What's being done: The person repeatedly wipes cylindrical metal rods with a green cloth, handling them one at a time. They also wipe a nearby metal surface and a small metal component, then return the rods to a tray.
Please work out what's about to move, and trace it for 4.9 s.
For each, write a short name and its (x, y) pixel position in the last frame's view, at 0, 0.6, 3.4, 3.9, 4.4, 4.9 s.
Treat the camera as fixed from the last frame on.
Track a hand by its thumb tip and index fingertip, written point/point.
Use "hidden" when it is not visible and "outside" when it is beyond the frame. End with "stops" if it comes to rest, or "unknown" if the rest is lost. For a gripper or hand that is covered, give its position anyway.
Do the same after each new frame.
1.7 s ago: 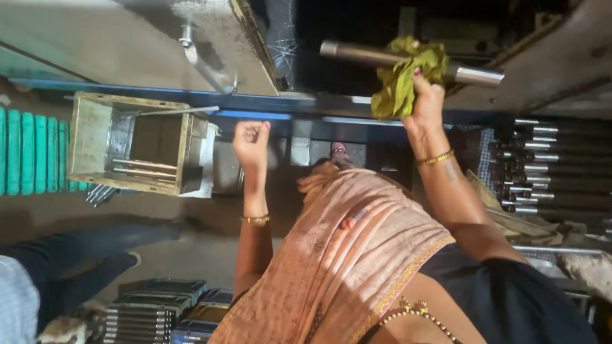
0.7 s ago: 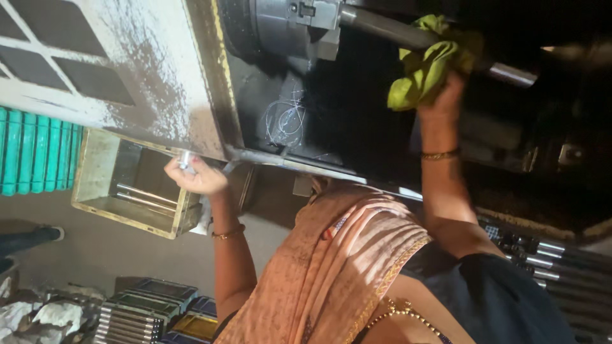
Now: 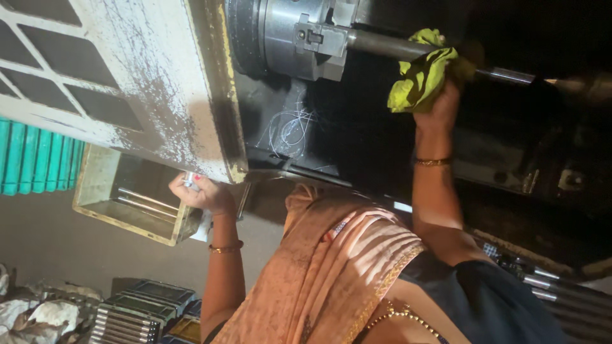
green cloth: (424, 73) (425, 71) hidden hidden (568, 243) outside
sliding machine door: (120, 81) (122, 91) (167, 175) (164, 173) (143, 177) (120, 186)
left hand: (196, 177)/(189, 174) (195, 178)/(188, 175) (188, 168)/(185, 163) (185, 168)/(181, 167) (169, 176)/(167, 174) (156, 183)/(155, 183)

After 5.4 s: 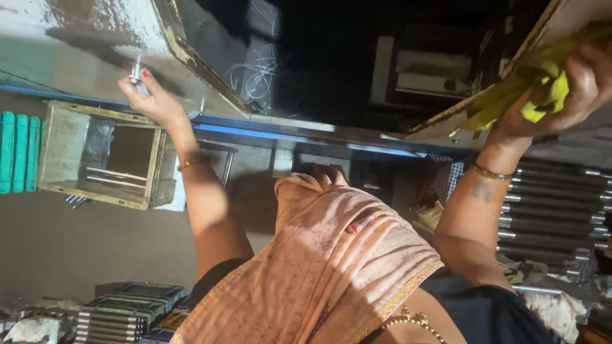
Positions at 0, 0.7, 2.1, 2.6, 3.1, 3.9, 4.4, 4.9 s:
green cloth: (531, 88) (538, 95) (517, 62) hidden hidden hidden (399, 162) (405, 162)
sliding machine door: (105, 53) (105, 58) (99, 32) (114, 24) (122, 8) (179, 9) (230, 18) (257, 21)
left hand: (142, 70)/(142, 77) (142, 74)/(142, 83) (138, 50)/(137, 58) (139, 7)/(136, 14) outside (269, 21)/(265, 25) (333, 47)/(328, 49) (364, 56)/(357, 57)
right hand: (540, 74)/(571, 58) (548, 84)/(583, 72) (519, 34)/(553, 32) unknown

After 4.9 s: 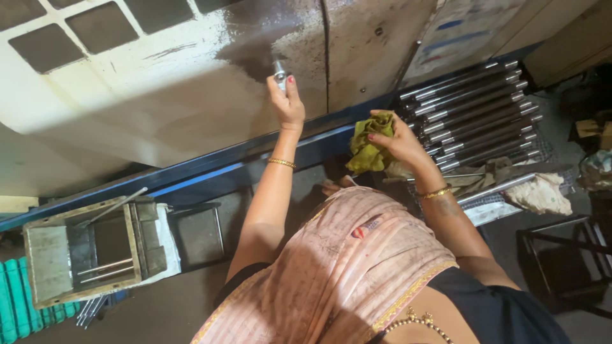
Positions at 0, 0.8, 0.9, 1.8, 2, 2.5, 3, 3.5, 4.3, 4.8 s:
green cloth: (369, 143) (399, 145) (396, 146) (368, 133) (369, 134) (365, 135) (356, 125) (343, 119) (407, 127) (386, 148)
sliding machine door: (177, 76) (197, 83) (256, 117) stops
left hand: (291, 76)/(287, 80) (286, 80)/(282, 85) (293, 95)/(284, 88) (351, 135)/(352, 124) (349, 137)/(351, 120) (331, 122)/(337, 117) (335, 106)/(350, 101) (310, 101)/(336, 90) (421, 110)/(413, 100) (362, 138)/(356, 138)
right hand: (370, 137)/(370, 114) (416, 133)/(412, 122) (417, 131)/(411, 120) (407, 136)/(412, 117) (398, 142)/(401, 119) (411, 140)/(402, 123) (384, 160)/(378, 124) (379, 145)/(394, 104) (368, 138)/(350, 136) (398, 128)/(373, 129)

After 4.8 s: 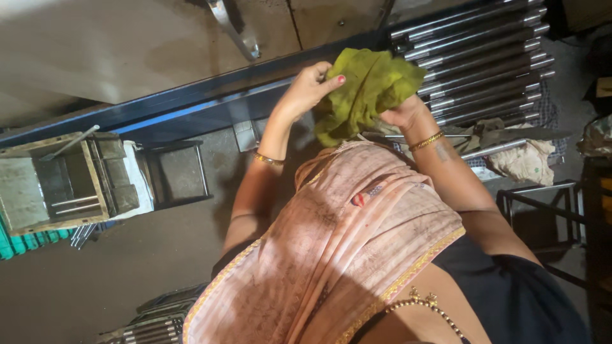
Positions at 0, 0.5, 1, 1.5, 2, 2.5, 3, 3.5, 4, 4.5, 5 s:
green cloth: (365, 91) (358, 87) (346, 82) (355, 85) (371, 54) (386, 69) (395, 71) (379, 72) (408, 69) (366, 57) (330, 89)
left hand: (340, 77)/(335, 76) (307, 46)/(312, 54) (293, 50)/(297, 50) (288, 51)/(323, 51) (261, 40)/(267, 37) (280, 82)/(260, 38) (283, 29)/(275, 39) (383, 67)/(399, 41) (359, 85)/(347, 62) (322, 37)/(314, 24) (329, 84)/(333, 74)
right hand: (380, 68)/(352, 67) (391, 62)/(373, 67) (410, 64)/(394, 58) (416, 63)/(418, 24) (512, 14)/(518, 1) (533, 34)/(544, 5) outside (391, 68)/(405, 42) (451, 43)/(467, 7) (399, 76)/(390, 51) (432, 110)/(437, 117)

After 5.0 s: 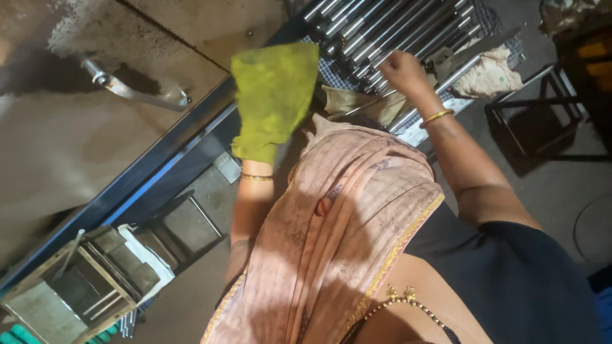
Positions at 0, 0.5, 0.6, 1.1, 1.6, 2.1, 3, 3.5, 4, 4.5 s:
green cloth: (273, 96) (277, 95) (284, 97) (279, 98) (286, 113) (234, 132) (170, 149) (211, 150) (260, 150) (280, 157)
polished steel rod: (438, 91) (439, 91) (439, 89) (448, 91) (301, 141) (190, 271) (146, 313) outside outside outside
left hand: (269, 91)/(268, 80) (278, 82)/(279, 70) (285, 82)/(287, 69) (279, 90)/(280, 76) (282, 99)/(282, 85) (221, 113)/(219, 100) (148, 130)/(145, 114) (189, 142)/(187, 125) (243, 138)/(243, 119) (264, 129)/(264, 113)
right hand: (381, 66)/(389, 70) (391, 112)/(399, 111) (392, 112)/(398, 112) (432, 85)/(432, 91) (351, 123)/(355, 104) (305, 143)/(299, 129) (324, 161)/(310, 138) (309, 170)/(296, 140) (349, 82)/(310, 87) (295, 136)/(259, 119)

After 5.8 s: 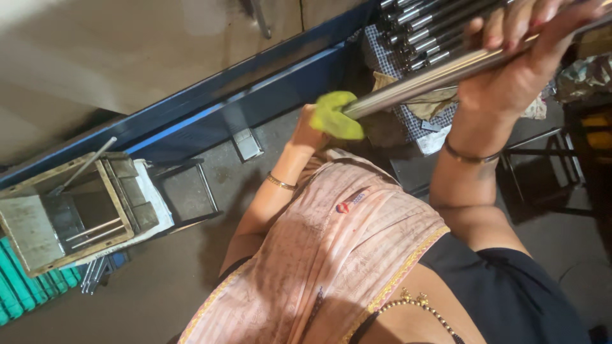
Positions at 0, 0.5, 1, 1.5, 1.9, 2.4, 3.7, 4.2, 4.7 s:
green cloth: (335, 115) (318, 102) (360, 88) (350, 68) (361, 55) (388, 32) outside hidden hidden
polished steel rod: (469, 67) (479, 92) (383, 118) (364, 73) (373, 56) (390, 26) outside hidden hidden
thin cleaning rod with brown rag: (430, 99) (430, 99) (430, 99) (485, 75) (498, 66) (498, 67) (488, 28) (494, 26) (454, 56)
left hand: (340, 118)/(343, 96) (298, 88)/(324, 80) (341, 81)/(363, 76) (350, 46)/(369, 47) (362, 33)/(378, 35) (385, 1)/(401, 7) outside unknown
right hand: (585, 25)/(525, 42) (599, 131)/(547, 95) (382, 138)/(381, 114) (475, 81)/(482, 79) (492, 54)/(495, 57) (480, 73)/(492, 72) (463, 65)/(468, 44) (467, 68)/(471, 44) (461, 69)/(466, 45)

